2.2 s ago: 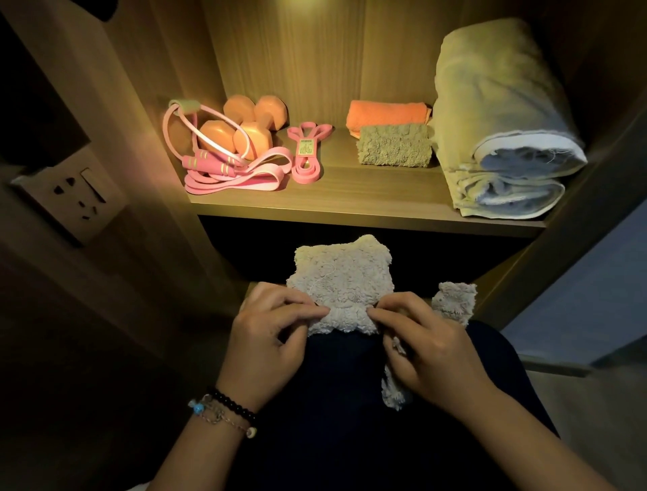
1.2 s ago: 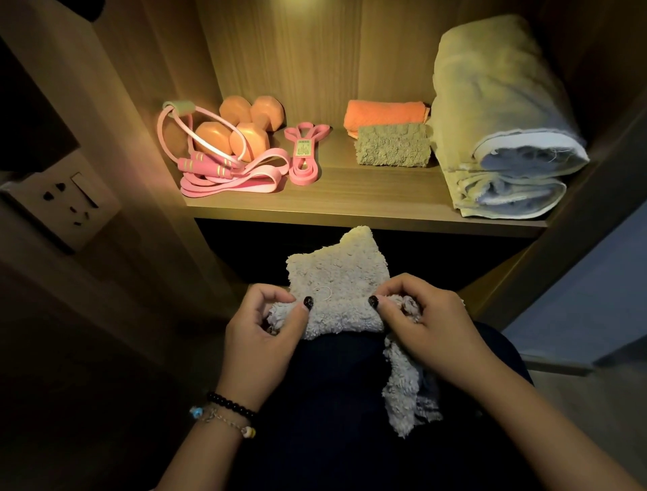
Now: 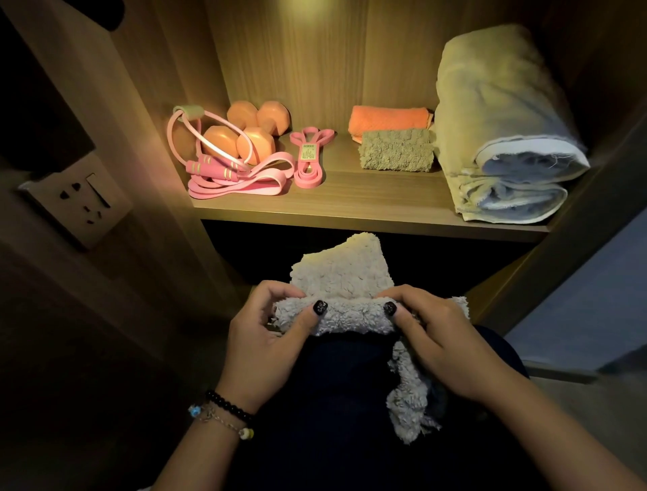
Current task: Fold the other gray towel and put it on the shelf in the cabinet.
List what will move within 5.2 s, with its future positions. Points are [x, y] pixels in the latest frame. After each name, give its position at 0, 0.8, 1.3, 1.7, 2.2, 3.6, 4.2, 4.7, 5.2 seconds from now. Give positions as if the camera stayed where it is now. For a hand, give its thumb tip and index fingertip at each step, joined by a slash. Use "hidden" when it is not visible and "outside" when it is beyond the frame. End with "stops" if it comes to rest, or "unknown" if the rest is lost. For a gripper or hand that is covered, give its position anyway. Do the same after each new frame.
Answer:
gray fluffy towel: [341, 294] [344, 285] [345, 291] [345, 284] [346, 281] [345, 294] [390, 221] [402, 186] [405, 167]
gray fluffy towel: [409, 385] [406, 345] [409, 384] [407, 378] [405, 381] [419, 387] [421, 308] [415, 253] [405, 243]
left hand: [320, 306]/[306, 299] [330, 306]/[329, 293] [321, 288]/[306, 289] [317, 270]/[304, 287] [324, 271]/[317, 280] [332, 281]/[320, 278] [368, 219]/[366, 194] [375, 188]/[381, 167] [374, 177]/[376, 145]
right hand: [388, 304]/[372, 306] [380, 333]/[371, 294] [391, 301]/[372, 288] [381, 279]/[378, 279] [375, 321]/[360, 274] [381, 279]/[392, 309] [420, 219]/[428, 218] [421, 190]/[438, 184] [423, 173]/[440, 158]

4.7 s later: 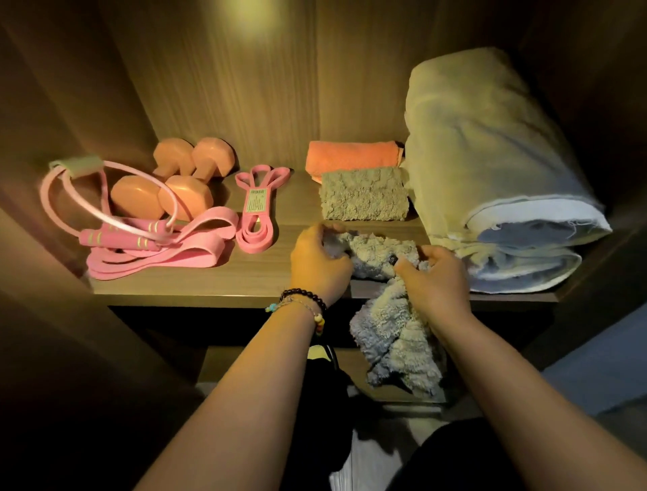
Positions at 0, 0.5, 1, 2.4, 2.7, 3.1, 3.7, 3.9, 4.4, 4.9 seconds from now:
gray fluffy towel: [374, 254] [375, 224] [381, 212] [370, 218] stops
gray fluffy towel: [396, 337] [382, 321] [384, 322] [438, 411] outside [374, 437] [423, 462] [404, 434] outside outside
left hand: [340, 256]/[345, 229] [339, 234]/[338, 193] [351, 224]/[337, 186] [384, 370]/[396, 355] [341, 364]/[346, 400] [274, 316]/[276, 329] [346, 376]/[304, 381] [348, 400]/[345, 396] outside/[400, 401] [423, 451]/[428, 403]
right hand: [398, 255]/[418, 243] [399, 230]/[417, 210] [399, 236]/[404, 218] [387, 281]/[402, 283] [402, 383]/[420, 361] [467, 369]/[462, 388] [463, 378]/[426, 378] [456, 419]/[423, 373] [427, 397]/[458, 416] [436, 402]/[472, 435]

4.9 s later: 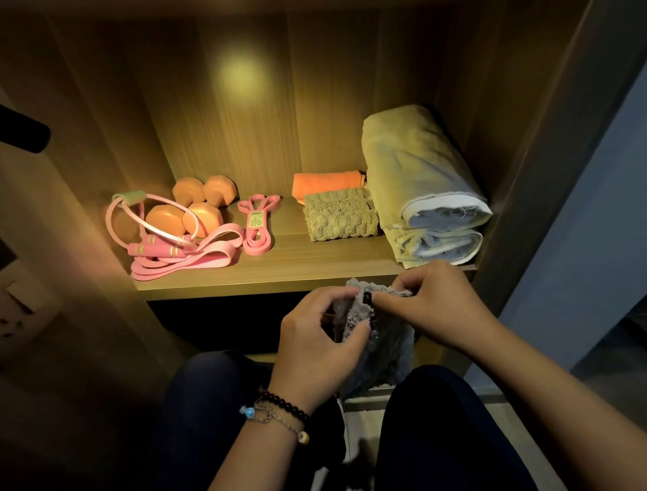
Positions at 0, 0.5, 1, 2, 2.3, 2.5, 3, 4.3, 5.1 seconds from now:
gray fluffy towel: [376, 342] [327, 303] [329, 279] [304, 351] [300, 377] [300, 372] [298, 370] [297, 369] [285, 365]
left hand: [365, 322]/[364, 292] [323, 250]/[340, 244] [276, 247]/[286, 240] [243, 376]/[252, 363] [243, 406]/[249, 395] [250, 400]/[251, 393] [254, 402]/[262, 393] [265, 381]/[257, 382] [274, 404]/[279, 377]
right hand: [369, 292]/[391, 311] [384, 334]/[375, 322] [362, 246]/[366, 245] [358, 361]/[356, 360] [356, 388]/[356, 393] [348, 377]/[348, 381] [342, 399]/[328, 393] [335, 371]/[329, 367] [326, 388]/[307, 365]

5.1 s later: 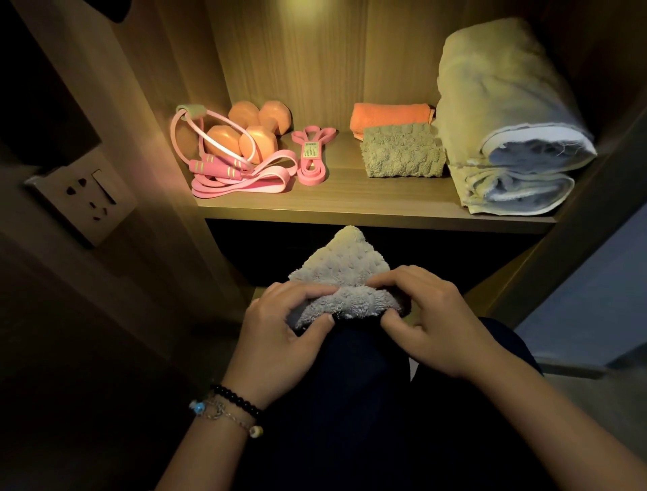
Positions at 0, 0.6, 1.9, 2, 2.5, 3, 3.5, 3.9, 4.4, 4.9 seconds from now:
gray fluffy towel: [347, 280] [341, 278] [342, 294] [340, 292] [339, 289] [354, 289] [352, 283] [386, 235] [406, 194] [404, 178]
left hand: [335, 313]/[341, 289] [326, 274]/[306, 275] [315, 279]/[305, 284] [315, 274]/[306, 281] [334, 310]/[328, 281] [335, 270]/[323, 277] [324, 255]/[306, 282] [369, 227]/[363, 210] [387, 196]/[380, 181] [386, 183]/[373, 146]
right hand: [386, 308]/[366, 286] [382, 291]/[371, 272] [377, 285]/[370, 282] [380, 283]/[371, 275] [365, 318]/[355, 281] [380, 272]/[372, 278] [377, 269]/[383, 287] [409, 233]/[418, 233] [427, 196]/[427, 178] [423, 175]/[431, 159]

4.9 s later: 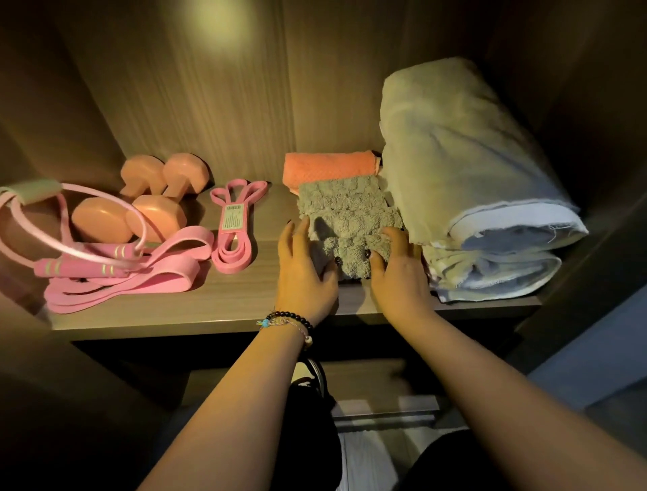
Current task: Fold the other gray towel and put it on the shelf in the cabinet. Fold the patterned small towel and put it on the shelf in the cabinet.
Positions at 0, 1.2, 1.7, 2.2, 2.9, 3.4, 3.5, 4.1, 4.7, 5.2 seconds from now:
gray fluffy towel: [353, 255] [360, 253] [360, 262] [356, 251] [348, 241] [344, 243] [344, 242] [348, 254] [365, 256] [365, 256]
left hand: [330, 265]/[307, 218] [346, 294]/[309, 242] [336, 329]/[306, 264] [337, 268]/[312, 237] [321, 236]/[303, 229] [321, 237]/[312, 238] [321, 234]/[310, 235] [301, 289]/[284, 255] [362, 387]/[344, 295] outside
right hand: [375, 251]/[383, 228] [380, 309]/[391, 254] [382, 317]/[371, 262] [394, 295]/[363, 238] [370, 277]/[357, 239] [375, 264]/[362, 235] [373, 259]/[361, 234] [362, 269]/[372, 220] [446, 388]/[473, 295] outside

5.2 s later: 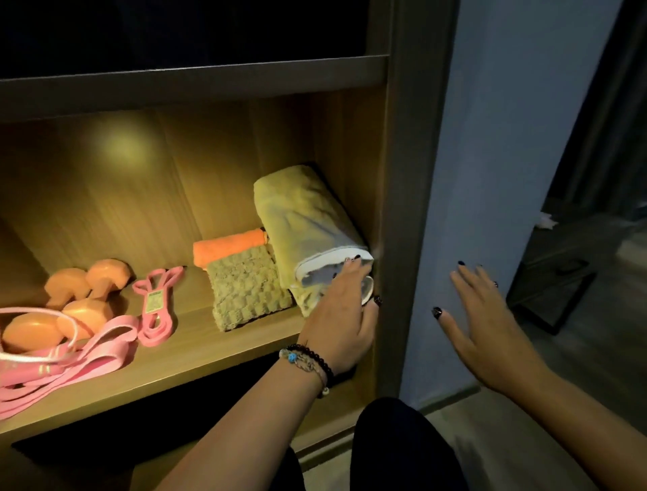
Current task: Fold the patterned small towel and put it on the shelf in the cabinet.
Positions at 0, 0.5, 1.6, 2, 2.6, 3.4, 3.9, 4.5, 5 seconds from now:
small pink patterned towel: [546, 221] [546, 221] [546, 221] [546, 221] [546, 221] [533, 214] [587, 121] [617, 56] outside
left hand: [377, 296]/[372, 257] [471, 246]/[471, 212] [643, 122]/[626, 97] outside/[636, 123] [593, 174]/[567, 162] [536, 217]/[526, 218] [564, 115]/[564, 115] [603, 42]/[590, 63] outside
right hand: [437, 311]/[452, 268] [502, 266]/[515, 237] outside outside outside [596, 200]/[577, 195] [603, 105]/[591, 90] [626, 51]/[609, 57] [632, 46]/[637, 50]

